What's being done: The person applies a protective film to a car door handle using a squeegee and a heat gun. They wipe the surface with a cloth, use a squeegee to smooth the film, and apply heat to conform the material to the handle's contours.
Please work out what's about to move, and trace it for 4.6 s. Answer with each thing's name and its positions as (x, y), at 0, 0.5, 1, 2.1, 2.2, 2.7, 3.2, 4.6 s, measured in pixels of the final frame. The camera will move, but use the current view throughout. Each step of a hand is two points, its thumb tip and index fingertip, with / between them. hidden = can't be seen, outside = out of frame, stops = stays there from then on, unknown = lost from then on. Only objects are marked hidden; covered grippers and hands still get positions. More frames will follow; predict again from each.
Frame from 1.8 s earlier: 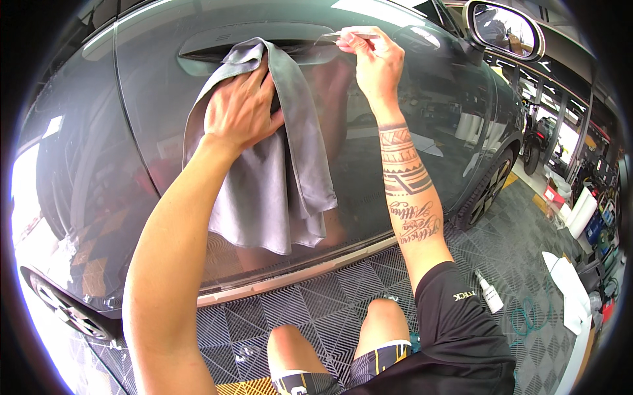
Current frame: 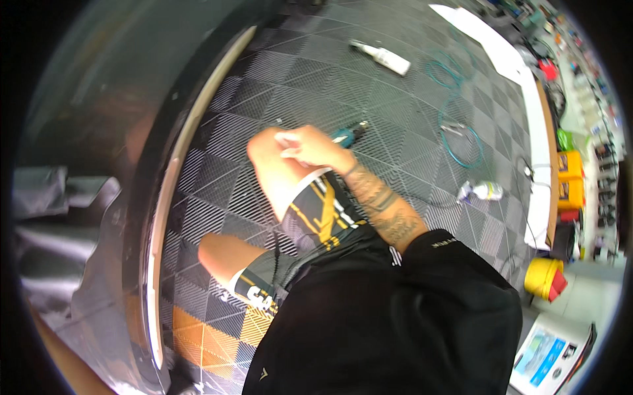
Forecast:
gray microfiber cloth: hidden (34, 221) (32, 239) (41, 229) (42, 224) (40, 235) (27, 188) hidden
teal Makita heat gun: (346, 136) (339, 149) (354, 107) hidden hidden hidden hidden outside
right hand: (284, 159)/(286, 152) (338, 184)/(349, 171) (360, 128)/(365, 133) unknown

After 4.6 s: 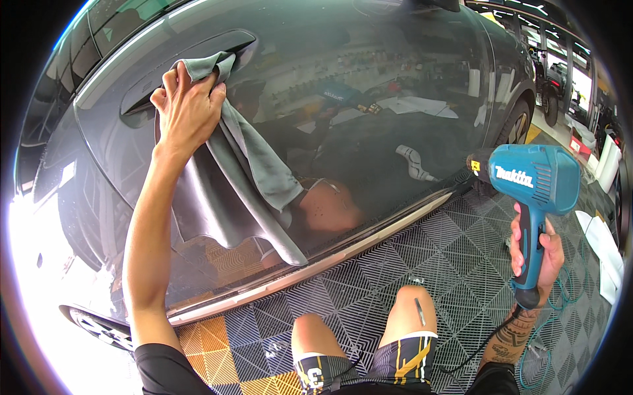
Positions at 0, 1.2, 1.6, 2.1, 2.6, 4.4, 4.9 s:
gray microfiber cloth: (232, 173) (224, 159) (255, 147) (223, 157) (217, 149) hidden hidden
teal Makita heat gun: (529, 183) (532, 210) (493, 257) (513, 210) (549, 116) (467, 320) hidden
left hand: (218, 88)/(213, 75) (208, 95)/(198, 86) (236, 73)/(221, 71) (205, 80)/(194, 84) (207, 84)/(198, 73) unknown
right hand: (547, 229)/(519, 206) (533, 246)/(525, 231) (490, 284)/(492, 283) (523, 232)/(509, 228) (584, 158)/(524, 120) (458, 333)/(466, 329) (296, 389)/(290, 391)

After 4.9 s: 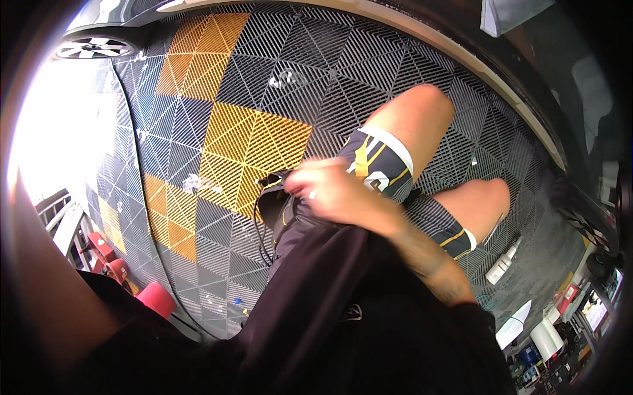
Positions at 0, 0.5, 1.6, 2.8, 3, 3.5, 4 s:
right hand: (315, 194)/(304, 189) (274, 201)/(276, 195) unknown

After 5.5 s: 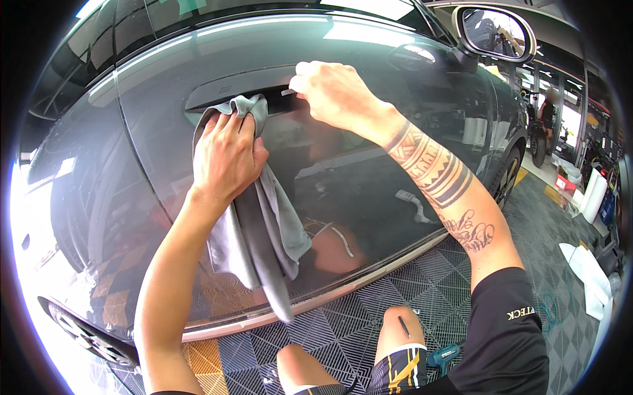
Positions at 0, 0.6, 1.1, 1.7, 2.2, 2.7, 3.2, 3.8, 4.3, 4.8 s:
gray microfiber cloth: (255, 212) (256, 214) (250, 216) (253, 214) (250, 212) (247, 216) (244, 220) (195, 255) (307, 376) (306, 389)
black squeegee card: (291, 93) (273, 103) (324, 73) (328, 87) (311, 150) (306, 160) (301, 170) (299, 170) (295, 173) hidden
right hand: (306, 91)/(304, 93) (289, 102)/(281, 100) (335, 72)/(329, 62) (340, 89)/(335, 84) (303, 137)/(296, 131) (390, 364)/(387, 354) (286, 152)/(292, 150) (282, 151)/(278, 153) (276, 157)/(275, 159) unknown

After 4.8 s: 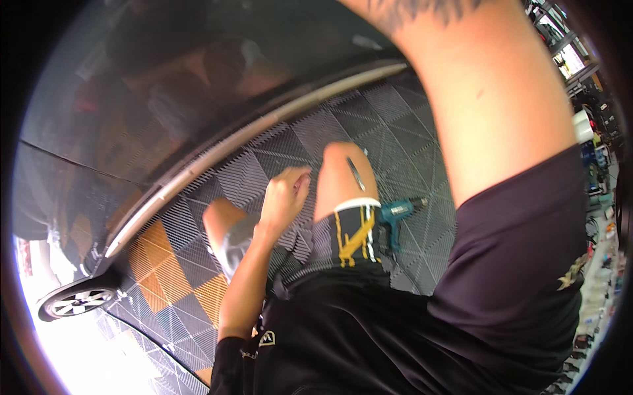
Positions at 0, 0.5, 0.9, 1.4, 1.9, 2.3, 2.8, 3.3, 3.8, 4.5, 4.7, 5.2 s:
teal Makita heat gun: (397, 212) (397, 212) (397, 212) (395, 215) (355, 168) (273, 157) (106, 281) hidden hidden hidden hidden (191, 229)
left hand: (307, 183)/(309, 172) (304, 181)/(307, 177) (380, 231)/(371, 233) (397, 229)/(386, 232) (359, 191)/(354, 184) (280, 190)/(275, 183) (156, 326)/(163, 283) (80, 345)/(39, 267) (62, 311)/(48, 231) (59, 305)/(42, 215) (59, 310)/(43, 224) (183, 272)/(181, 242)

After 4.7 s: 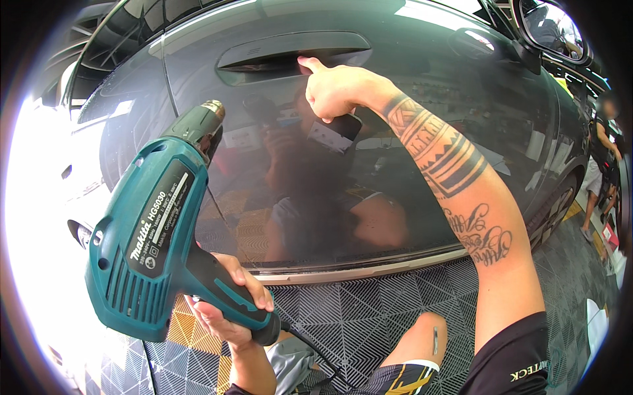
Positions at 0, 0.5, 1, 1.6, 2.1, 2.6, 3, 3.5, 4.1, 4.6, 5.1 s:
teal Makita heat gun: (153, 235) (290, 326) (361, 331) (374, 326) stops
black squeegee card: (336, 131) hidden hidden (344, 133) (226, 151) (290, 71) (282, 65) (279, 67) (242, 67) (253, 65) (151, 73)
left hand: (192, 306)/(206, 249) (269, 347)/(272, 328) (351, 345)/(352, 330) (350, 150)/(323, 125) (231, 147)/(223, 141) (277, 72)/(284, 65) (269, 62)/(274, 56) (265, 71)/(267, 65) (234, 67)/(240, 62) (244, 68)/(245, 62) (152, 84)/(171, 47)
right hand: (332, 115)/(329, 118) (322, 115)/(326, 111) (324, 121)/(330, 115) (339, 122)/(330, 114) (310, 146)/(333, 117) (309, 142)/(330, 113) (300, 152)/(317, 117) (305, 149)/(316, 113) (305, 147)/(320, 115) stops

